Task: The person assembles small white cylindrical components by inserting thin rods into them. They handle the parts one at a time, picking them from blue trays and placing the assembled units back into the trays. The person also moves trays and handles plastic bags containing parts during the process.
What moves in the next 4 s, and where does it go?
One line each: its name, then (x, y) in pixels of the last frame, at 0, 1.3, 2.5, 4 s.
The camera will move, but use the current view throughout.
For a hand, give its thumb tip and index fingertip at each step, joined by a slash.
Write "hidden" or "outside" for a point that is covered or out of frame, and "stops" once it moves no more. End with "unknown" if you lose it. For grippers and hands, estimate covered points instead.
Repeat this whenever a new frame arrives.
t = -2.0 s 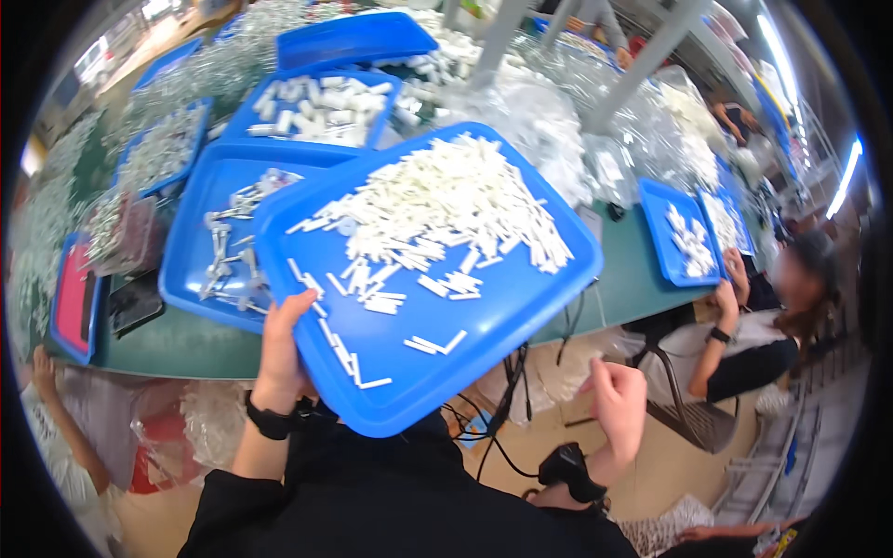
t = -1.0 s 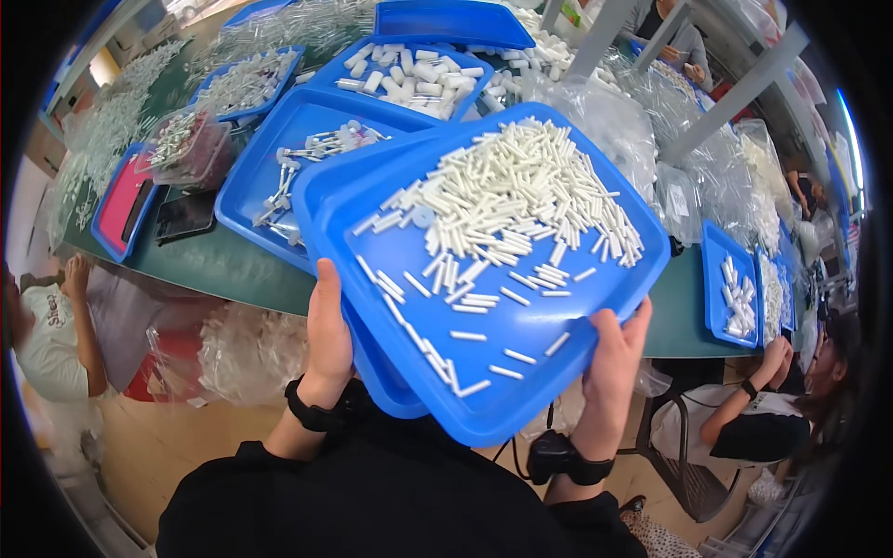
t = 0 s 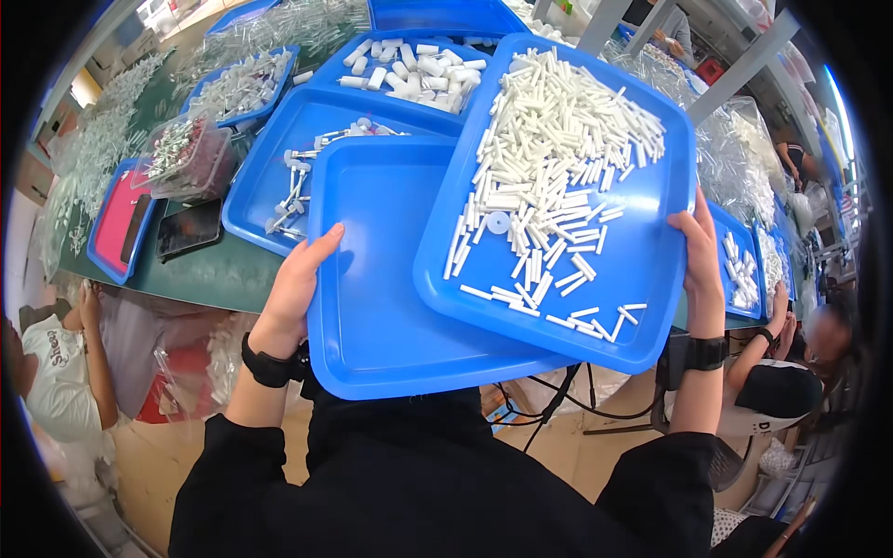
blue tray of small white sticks: (561, 202) (636, 247) (632, 254) (650, 243)
empty blue tray: (398, 272) (409, 6) (463, 8) (492, 14)
left hand: (337, 226)/(364, 229) (335, 12)/(349, 15) (380, 5)/(380, 10) (477, 299)/(501, 292)
right hand: (673, 217)/(674, 174) (709, 307)/(712, 263) (698, 325)/(705, 282) (702, 288)/(703, 266)

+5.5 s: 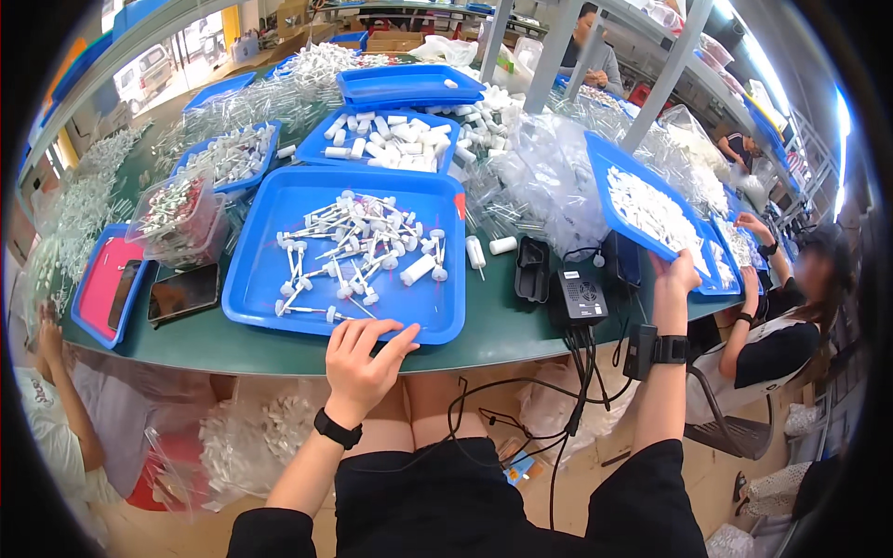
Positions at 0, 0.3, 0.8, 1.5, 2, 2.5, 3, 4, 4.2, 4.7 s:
thin rod with translucent cap: hidden hidden hidden hidden hidden (384, 241) (416, 211) (381, 194) (360, 194) (346, 193)
white cylinder: (502, 246) (502, 246) (502, 246) (502, 246) (502, 246) (502, 246) (502, 246) hidden hidden (433, 216)
left hand: (409, 346)/(413, 328) (403, 348)/(411, 332) (402, 349)/(412, 330) (404, 346)/(417, 330) (417, 344)/(426, 326) (368, 214)/(378, 207) (379, 209)/(393, 197) (365, 209)/(370, 193) (340, 208)/(345, 192) (318, 189)/(327, 174)
right hand: (680, 245)/(679, 242) (664, 242)/(668, 251) (658, 248)/(649, 250) (653, 272)/(662, 266) (421, 298)/(419, 281) (404, 253)/(400, 245) (415, 218)/(414, 212) (511, 244)/(505, 236) (492, 226)/(494, 219) (418, 233)/(420, 216)

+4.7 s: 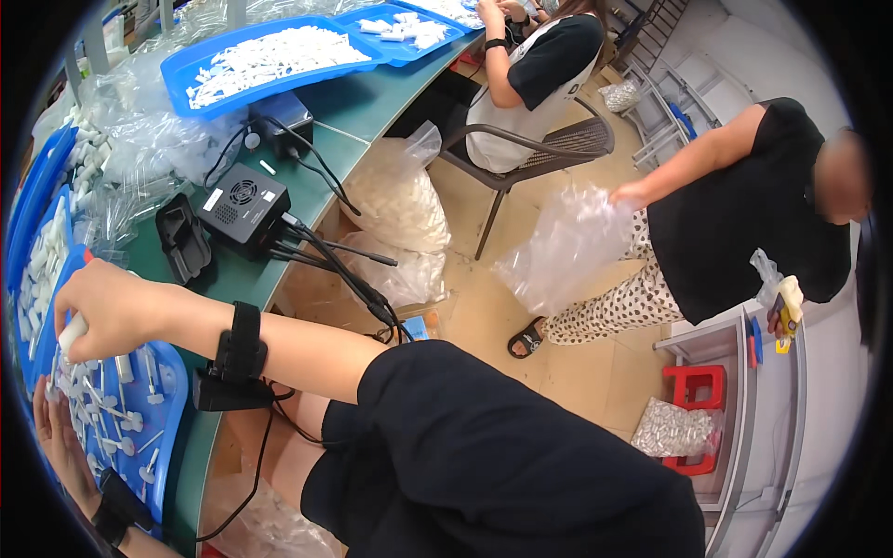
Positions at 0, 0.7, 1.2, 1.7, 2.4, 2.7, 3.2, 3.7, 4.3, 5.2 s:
thin rod with translucent cap: (56, 373) (53, 389) (48, 400) (42, 405) (54, 365) (40, 374) (53, 366) (50, 369) (50, 374) (58, 371)
white cylinder: (71, 335) (83, 355) (68, 379) (80, 403) (58, 349) (52, 347) (65, 334) (60, 344) (64, 341) (61, 354)
left hand: (48, 401)/(42, 374) (54, 408)/(49, 385) (48, 417)/(43, 395) unknown
right hand: (83, 360)/(76, 337) (88, 387)/(81, 371) (85, 401)/(88, 379) (93, 421)/(88, 391) (67, 363)/(63, 336) (63, 356)/(54, 329) (74, 345)/(65, 330) (67, 351)/(61, 336) (74, 357)/(62, 342) (77, 345)/(64, 329)

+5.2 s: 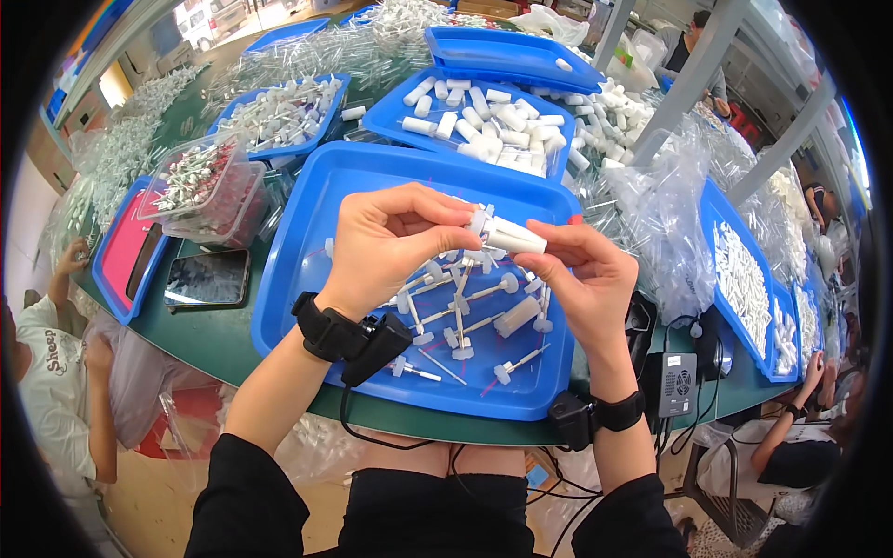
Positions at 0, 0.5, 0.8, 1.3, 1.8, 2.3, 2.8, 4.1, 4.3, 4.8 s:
thin rod with translucent cap: (484, 225) (482, 230) (483, 238) (457, 219) (457, 227) (466, 238) (481, 248) (488, 248) (496, 227) (491, 245)
white cylinder: (518, 237) (511, 239) (511, 246) (488, 221) (490, 227) (494, 237) (510, 253) (522, 257) (525, 247) (523, 257)
clear plastic tube: hidden hidden hidden hidden (561, 225) (534, 234) (543, 260) (555, 267) (555, 267) hidden
left hand: (466, 241)/(464, 222) (467, 247)/(468, 224) (470, 256)/(477, 219) (465, 242)/(469, 203) (467, 244)/(464, 222) (470, 242)/(480, 227) (477, 256)/(481, 233) (483, 255)/(484, 218) (486, 245)/(487, 195) (475, 257)/(491, 224)
right hand: (527, 256)/(531, 227) (523, 262)/(526, 233) (518, 268)/(523, 237) (596, 256)/(600, 239) (564, 242)/(548, 208) (536, 265)/(530, 220) (512, 275)/(507, 239) (512, 274)/(525, 238) (512, 265)/(531, 234) (507, 272)/(527, 242)

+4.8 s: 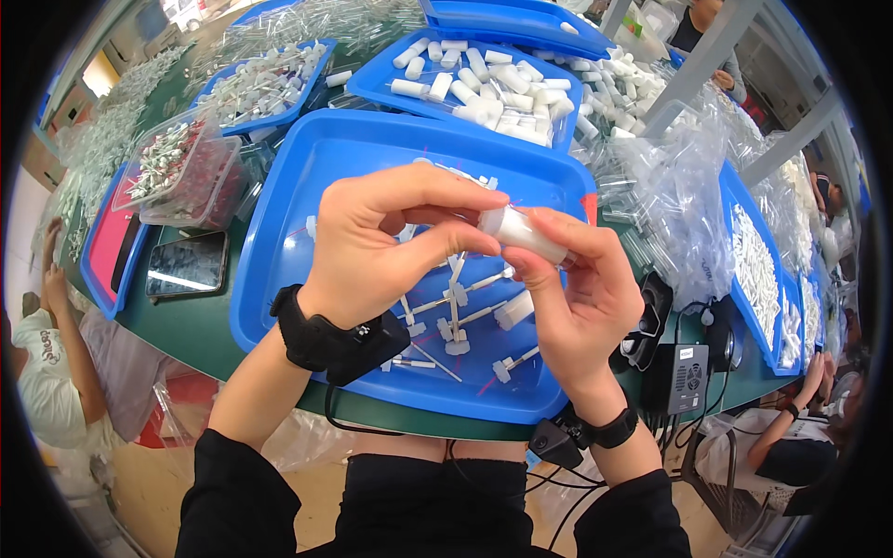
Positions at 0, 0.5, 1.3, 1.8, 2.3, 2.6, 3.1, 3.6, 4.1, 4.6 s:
thin rod with translucent cap: (493, 222) (495, 227) (504, 211) (564, 218) (566, 226) (561, 238) (588, 254) (627, 236) (461, 295) (460, 318)
white cylinder: (532, 237) (529, 240) (536, 227) (560, 240) (554, 247) (551, 254) (578, 263) (615, 248) (436, 316) (430, 330)
left hand: (473, 236)/(493, 197) (471, 241)/(495, 212) (482, 233)/(503, 183) (500, 218)/(481, 114) (491, 210)/(497, 168) (493, 210)/(499, 174) (488, 206)/(498, 173) (443, 166)/(435, 173) (405, 131)/(393, 159) (414, 138)/(402, 167)
right hand: (512, 255)/(537, 219) (513, 253)/(529, 227) (518, 237)/(536, 206) (586, 187)/(564, 266) (590, 186)/(567, 260) (567, 195)/(559, 267) (589, 206)/(598, 290) (626, 184)/(629, 267) (486, 303)/(474, 280) (522, 317)/(506, 290)

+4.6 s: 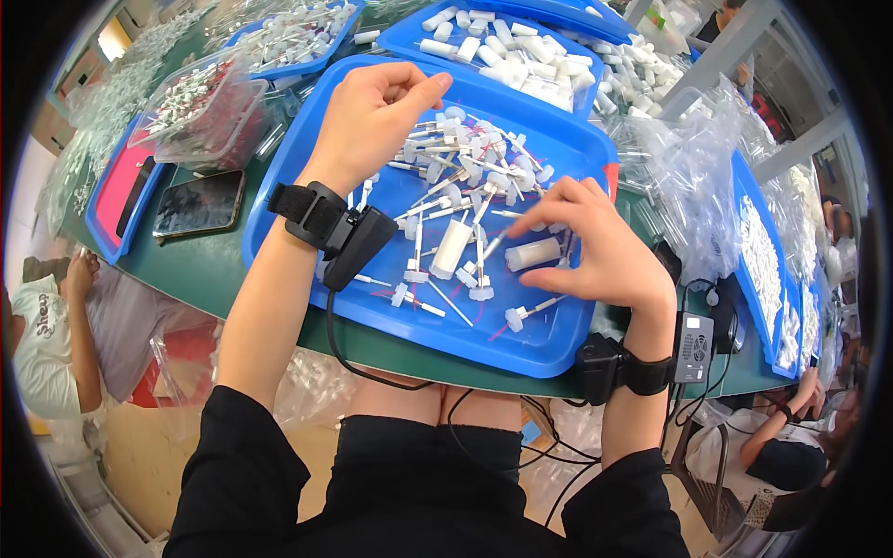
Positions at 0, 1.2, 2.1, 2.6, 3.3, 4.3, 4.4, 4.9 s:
thin rod with translucent cap: hidden (500, 134) (486, 102) (493, 93) (503, 122) (499, 129) (499, 132) (497, 148)
white cylinder: hidden hidden (540, 59) (580, 126) (567, 139) (549, 151) (550, 152) (536, 162)
left hand: (447, 83)/(431, 111) (471, 122)/(477, 120) (467, 114)/(466, 89) (469, 107)/(463, 71) (484, 138)/(482, 103) (481, 146)/(492, 109) (482, 152)/(492, 117) (481, 165)/(504, 131)
right hand: (539, 265)/(525, 235) (643, 151)/(646, 161) (538, 62)/(548, 55) (569, 136)/(573, 112) (559, 155)/(559, 127) (551, 168)/(557, 146) (552, 168)/(558, 147) (533, 182)/(547, 163)

